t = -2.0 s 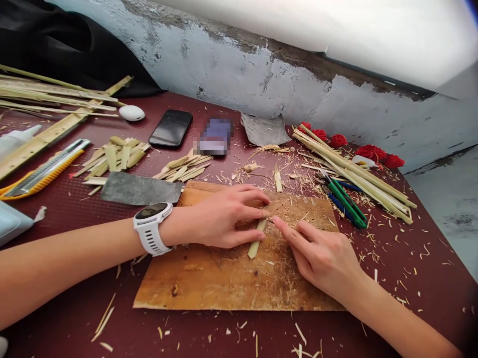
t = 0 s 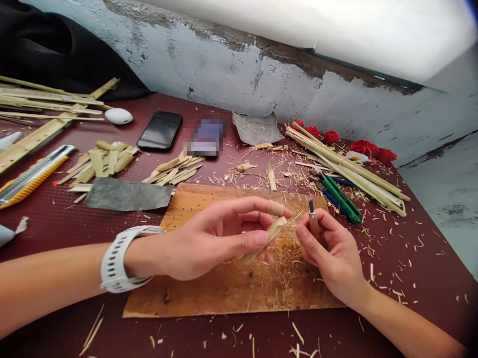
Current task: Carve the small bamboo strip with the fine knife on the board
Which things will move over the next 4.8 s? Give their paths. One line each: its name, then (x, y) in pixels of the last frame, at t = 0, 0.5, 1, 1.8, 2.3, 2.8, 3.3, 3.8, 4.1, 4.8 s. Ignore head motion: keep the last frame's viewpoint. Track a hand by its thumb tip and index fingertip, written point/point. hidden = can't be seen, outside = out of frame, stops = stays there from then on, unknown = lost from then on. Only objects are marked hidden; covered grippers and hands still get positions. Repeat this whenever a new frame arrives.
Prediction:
small flat bamboo strip: (265, 240) (263, 230) (272, 221) (260, 211) (250, 208) (256, 224) stops
fine carving knife with wooden handle: (314, 225) (314, 224) (312, 223) (303, 216) (290, 212) (279, 218) (282, 228) (284, 237) stops
left hand: (274, 242)/(294, 220) (271, 219)/(297, 205) (275, 229)/(282, 217) (258, 214)/(264, 213) (253, 219)/(258, 222) (257, 227)/(266, 215) (262, 249)/(269, 217) stops
right hand: (296, 228)/(301, 234) (296, 228)/(301, 235) (300, 230)/(298, 231) (298, 225)/(295, 209) (300, 225)/(286, 206) (300, 230)/(277, 214) (291, 241)/(264, 232) (289, 243)/(262, 235) (288, 244)/(261, 236) (291, 249)/(263, 238)

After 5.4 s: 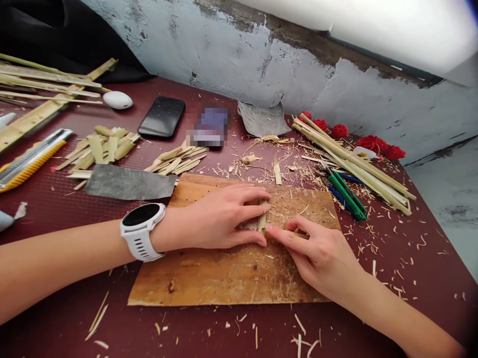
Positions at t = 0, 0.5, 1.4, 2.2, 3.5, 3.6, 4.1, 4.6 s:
small flat bamboo strip: (262, 221) (263, 220) (262, 220) (262, 221) (263, 221) (263, 220) (263, 222) (267, 212)
fine carving knife with wooden handle: (291, 234) (284, 235) (281, 229) (282, 232) (282, 234) (281, 233) (301, 211) (300, 211)
left hand: (268, 245)/(271, 212) (267, 244)/(272, 212) (268, 245)/(274, 211) (268, 244)/(274, 211) (268, 243)/(274, 210) (267, 244)/(274, 210) (257, 227)/(267, 219) (264, 220)/(261, 221)
right hand: (292, 241)/(266, 229) (295, 243)/(267, 228) (286, 233)/(277, 221) (277, 233)/(293, 243) (277, 236)/(294, 244) (277, 235)/(294, 243) (293, 212)/(308, 222) (299, 216)/(295, 198)

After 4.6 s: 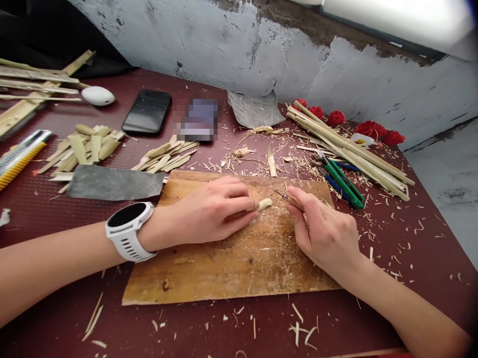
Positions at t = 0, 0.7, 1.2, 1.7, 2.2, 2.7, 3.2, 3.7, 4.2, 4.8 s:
small flat bamboo strip: (260, 206) (253, 226) (254, 223) (253, 230) stops
fine carving knife with wooden handle: (294, 203) (302, 204) (280, 210) (274, 215) stops
left hand: (257, 213)/(255, 215) (252, 224)/(270, 209) (259, 233)/(266, 205) (259, 238)/(263, 209) (259, 238)/(266, 211) stops
right hand: (293, 208)/(288, 190) (293, 206)/(299, 200) (284, 216)/(276, 203) (278, 222)/(270, 209) (285, 222)/(269, 208) (285, 224)/(273, 210) (280, 222)/(270, 208) (286, 225)/(272, 209) stops

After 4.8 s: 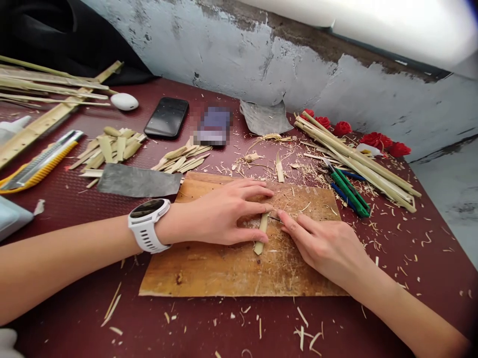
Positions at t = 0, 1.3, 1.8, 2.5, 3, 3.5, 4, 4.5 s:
small flat bamboo strip: (261, 232) (261, 227) (285, 197) (287, 207) (291, 205) (290, 209) (270, 222) (269, 210)
fine carving knife with wooden handle: (281, 221) (285, 220) (323, 211) (328, 227) (340, 218) (335, 218) (321, 250) (302, 214)
left hand: (268, 243)/(276, 214) (267, 211)/(274, 212) (259, 196)/(271, 194) (266, 206)/(275, 200) (269, 214)/(276, 207) (266, 207)/(273, 206) (272, 225)/(278, 206) (268, 214)/(281, 210)
right hand: (295, 230)/(280, 214) (289, 227)/(287, 215) (303, 215)/(302, 205) (302, 221)/(299, 214) (310, 215)/(308, 202) (310, 214)/(306, 213) (292, 261)/(287, 237) (301, 222)/(291, 204)

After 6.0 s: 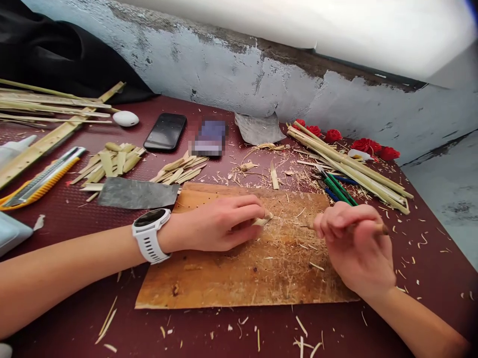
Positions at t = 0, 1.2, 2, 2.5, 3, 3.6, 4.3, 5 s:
small flat bamboo strip: (262, 220) (257, 233) (257, 237) (256, 244) stops
fine carving knife with wooden handle: (345, 228) (349, 237) (329, 238) (321, 234) (305, 233) (289, 232) (279, 233) (277, 233)
left hand: (260, 229)/(271, 223) (261, 246)/(279, 222) (262, 276)/(271, 219) (264, 268)/(261, 229) stops
right hand: (383, 228)/(345, 236) (394, 204)/(378, 238) (390, 221)/(346, 257) (315, 218)/(318, 217) unknown

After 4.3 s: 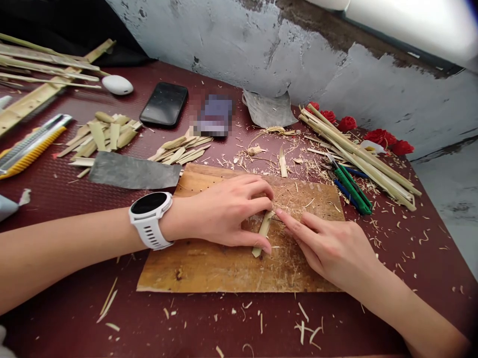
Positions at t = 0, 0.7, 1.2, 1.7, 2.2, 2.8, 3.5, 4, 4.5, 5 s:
small flat bamboo strip: (264, 232) (263, 233) (263, 233) (263, 232) (265, 214) (268, 216) stops
fine carving knife with wooden handle: (288, 223) (285, 223) (283, 223) (292, 215) (297, 214) (280, 228) (281, 230) (282, 232) hidden hidden
left hand: (273, 257)/(270, 215) (270, 259)/(270, 217) (270, 259)/(270, 217) (272, 247)/(267, 217) (258, 216)/(277, 219) (270, 236)/(280, 211) (269, 234)/(284, 208) (268, 234)/(282, 210) (268, 235)/(282, 212) (268, 236)/(284, 214)
right hand: (298, 230)/(279, 212) (301, 234)/(280, 215) (305, 240)/(282, 217) (298, 227)/(287, 208) (300, 222)/(288, 203) (287, 237)/(274, 218) (306, 244)/(280, 223) (300, 242)/(280, 221) (296, 241)/(278, 221) (293, 241)/(278, 221)

